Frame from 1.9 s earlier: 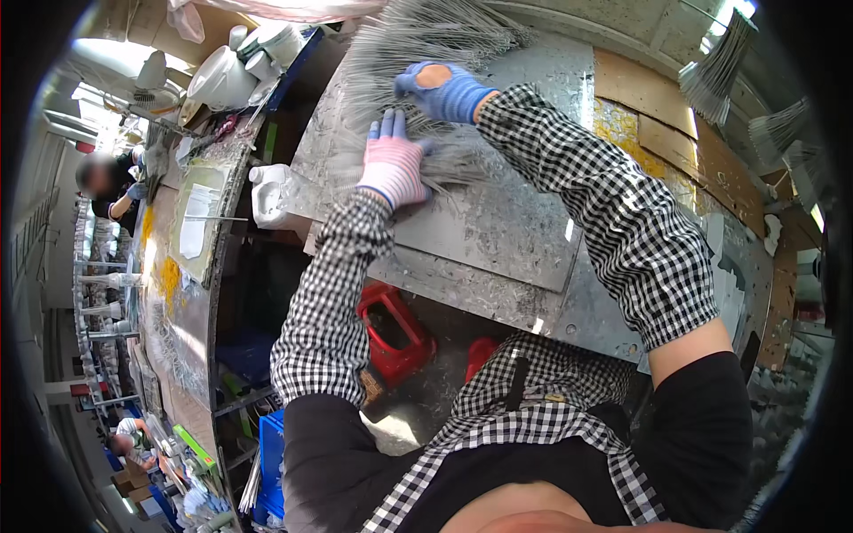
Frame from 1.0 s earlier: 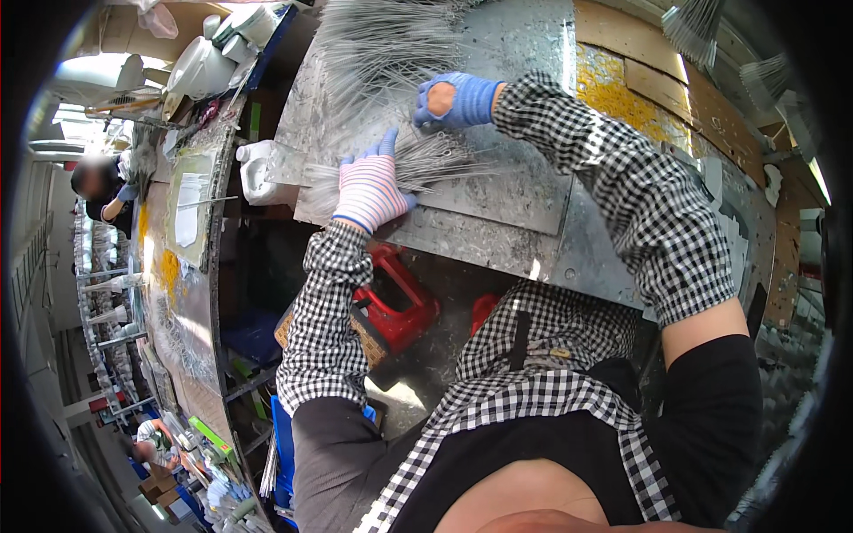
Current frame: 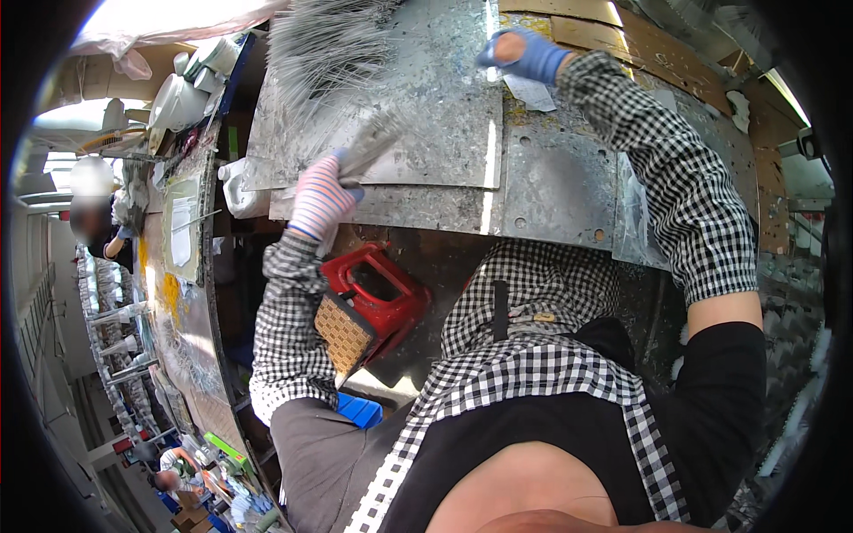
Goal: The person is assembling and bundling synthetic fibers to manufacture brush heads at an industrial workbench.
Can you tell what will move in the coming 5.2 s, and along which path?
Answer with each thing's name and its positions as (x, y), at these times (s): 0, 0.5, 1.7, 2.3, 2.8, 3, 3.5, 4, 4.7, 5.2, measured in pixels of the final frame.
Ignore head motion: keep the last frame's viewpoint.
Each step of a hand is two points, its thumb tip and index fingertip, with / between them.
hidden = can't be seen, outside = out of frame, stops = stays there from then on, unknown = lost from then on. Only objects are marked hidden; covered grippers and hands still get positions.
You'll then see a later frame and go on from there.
bundle of thin wire-stem brushes: (349, 163) (474, 81) (554, 131) (575, 141) (566, 129) (552, 129) hidden hidden (420, 205) (434, 224)
left hand: (359, 186)/(348, 156) (517, 113)/(511, 84) (599, 146)/(580, 94) (607, 166)/(586, 113) (595, 152)/(570, 96) (585, 150)/(561, 95) (595, 170)/(583, 120) (507, 115)/(498, 94) (354, 178)/(374, 164) (384, 183)/(403, 175)
right hand: (492, 63)/(491, 63) (536, 162)/(533, 125) (644, 56)/outside (643, 107)/(598, 24) (624, 120)/(633, 102) (591, 115)/(588, 98) (490, 160)/(483, 101) (460, 205)/(446, 117) (526, 193)/(525, 178) (519, 213)/(519, 203)

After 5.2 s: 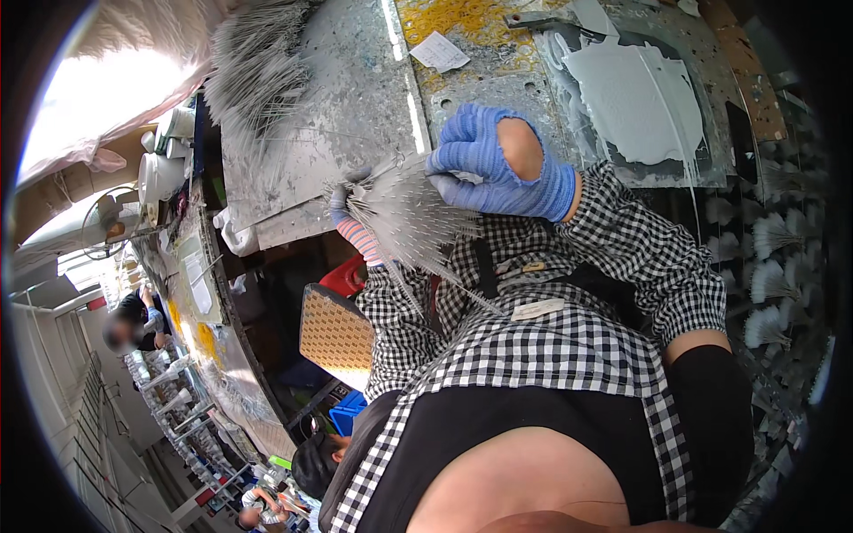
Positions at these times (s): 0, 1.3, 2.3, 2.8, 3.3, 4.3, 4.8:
bundle of thin wire-stem brushes: (396, 211) (403, 218) (438, 255) (447, 262) (449, 264) (414, 183) (496, 71)
few loose wire-stem brushes: hidden (599, 176) (576, 209) (572, 236) (568, 257) (565, 202) hidden
left hand: (337, 189)/(352, 175) (343, 209)/(358, 193) (395, 249)/(414, 236) (405, 253)/(426, 239) (415, 250)/(420, 249) (444, 176)/(437, 145) (533, 104)/(511, 57)
right hand: (442, 177)/(438, 169) (606, 23)/(581, 13) (653, 62)/(610, 46) (482, 246)/(477, 229) (565, 155)/(545, 128) (475, 49)/(494, 98) (446, 16)/outside

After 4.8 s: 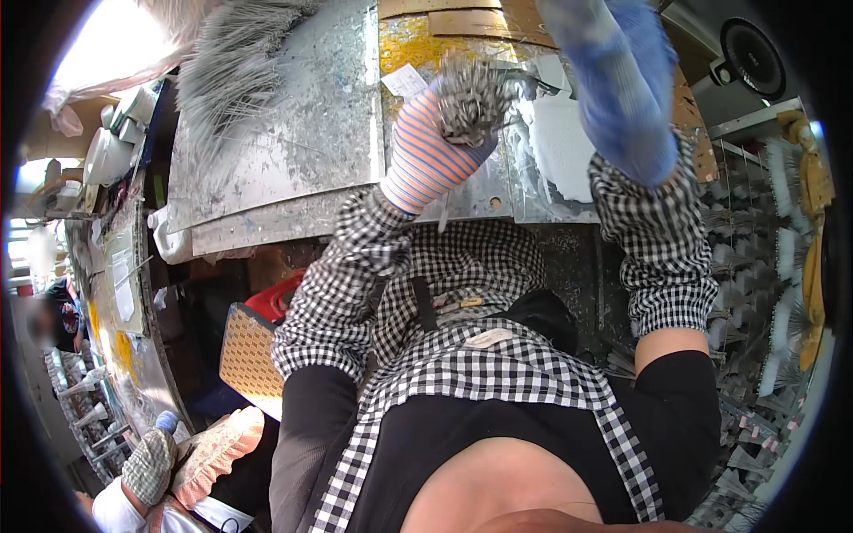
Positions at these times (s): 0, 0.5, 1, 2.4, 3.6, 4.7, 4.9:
bundle of thin wire-stem brushes: (469, 104) (402, 117) (447, 158) (511, 204) (432, 227) (434, 265) (421, 246)
left hand: (496, 137)/(484, 94) (454, 102)/(436, 95) (447, 211)/(440, 148) (343, 272)/(339, 280) (447, 289)/(442, 270) (451, 275)/(452, 209) (479, 226)/(462, 173)
right hand: (478, 37)/outside (421, 195)/(430, 92) (446, 209)/(446, 166) (544, 260)/(538, 255) (442, 286)/(442, 276) (465, 335)/(437, 296) (462, 269)/(455, 192)

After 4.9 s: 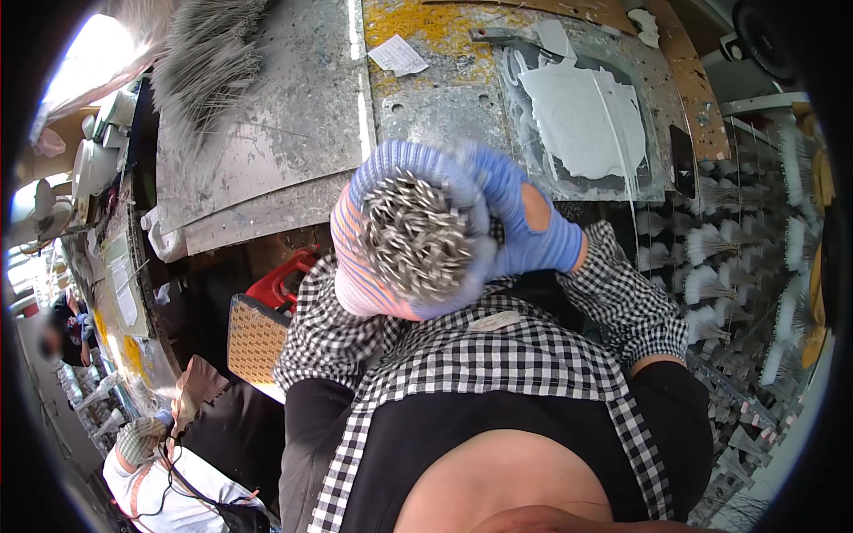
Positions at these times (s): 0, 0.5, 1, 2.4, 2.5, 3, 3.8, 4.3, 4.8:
bundle of thin wire-stem brushes: (418, 237) (425, 101) hidden (330, 222) (321, 234) (372, 227) (382, 234) (400, 164) (422, 135)
left hand: (480, 220)/(459, 161) (474, 99)/(458, 72) (490, 112)/(463, 63) (245, 210)/(235, 175) (257, 209)/(255, 174) (401, 205)/(371, 172) (415, 206)/(400, 200) (458, 158)/(440, 133) (469, 140)/(457, 112)
right hand: (463, 253)/(453, 174) (437, 174)/(437, 103) (337, 195)/(319, 103) (520, 164)/(509, 148) (533, 167)/(523, 159) (472, 255)/(463, 255) (459, 206)/(445, 217) (458, 175)/(440, 139) (429, 187)/(436, 130)

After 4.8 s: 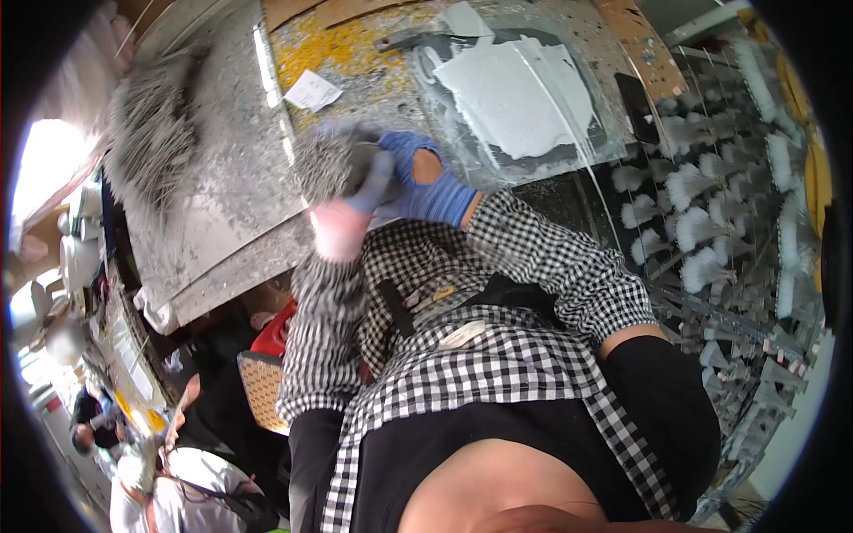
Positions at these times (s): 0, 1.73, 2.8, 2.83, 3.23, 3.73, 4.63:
bundle of thin wire-stem brushes: (344, 165) (395, 205) (400, 259) (394, 267) (423, 286) (338, 139) (274, 194)
left hand: (384, 158)/(366, 134) (429, 270)/(437, 260) (467, 331)/(443, 268) (449, 322)/(428, 260) (450, 332)/(403, 201) (368, 142)/(340, 99) (421, 213)/(401, 173)
right hand: (370, 211)/(360, 154) (428, 291)/(415, 265) (444, 328)/(428, 287) (445, 330)/(430, 286) (429, 329)/(406, 290) (355, 221)/(354, 155) (299, 304)/(253, 246)

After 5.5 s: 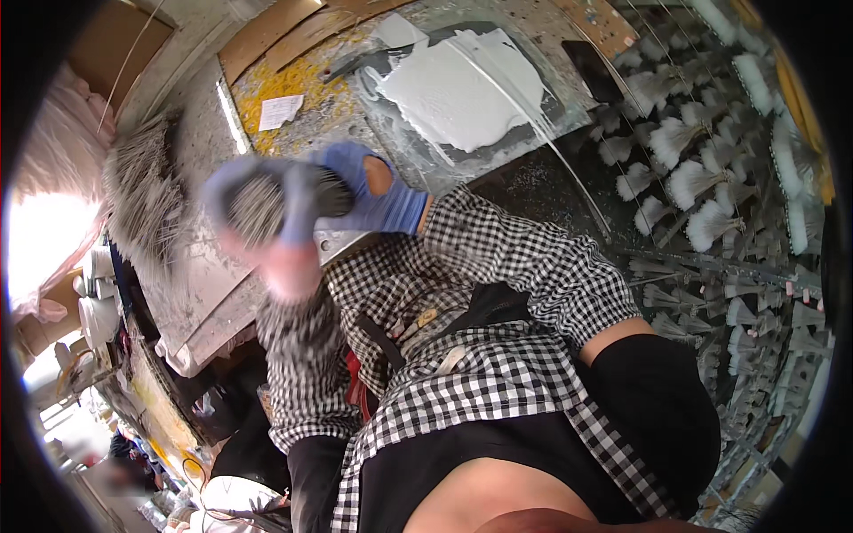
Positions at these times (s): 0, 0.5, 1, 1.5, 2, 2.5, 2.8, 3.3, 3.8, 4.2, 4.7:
bundle of thin wire-stem brushes: (283, 203) (285, 205) (306, 182) (300, 217) (294, 221) (292, 227) (292, 230) (288, 232) (284, 236) (277, 237) (268, 234)
long thin paste-spreading rod: (536, 127) (536, 127) (536, 127) (532, 125) (527, 113) (502, 130) (510, 130) (521, 136) (500, 155) (474, 172) (505, 166)
left hand: (290, 161)/(253, 150) (317, 169)/(303, 162) (308, 141)/(305, 146) (289, 210)/(272, 210) (278, 234)/(254, 242) (272, 237)/(249, 243) (272, 238)/(247, 242) (276, 235)/(252, 242) (280, 241)/(251, 238) (281, 236)/(254, 236) (302, 227)/(284, 220)
right hand: (319, 228)/(307, 179) (335, 236)/(332, 184) (551, 176)/(564, 148) (597, 206)/(591, 210) (602, 187)/(603, 190) (601, 184)/(601, 175) (613, 191)/(612, 183) (606, 210)/(606, 208) (590, 233)/(588, 235) (583, 251)/(579, 248) (587, 235)/(582, 231)

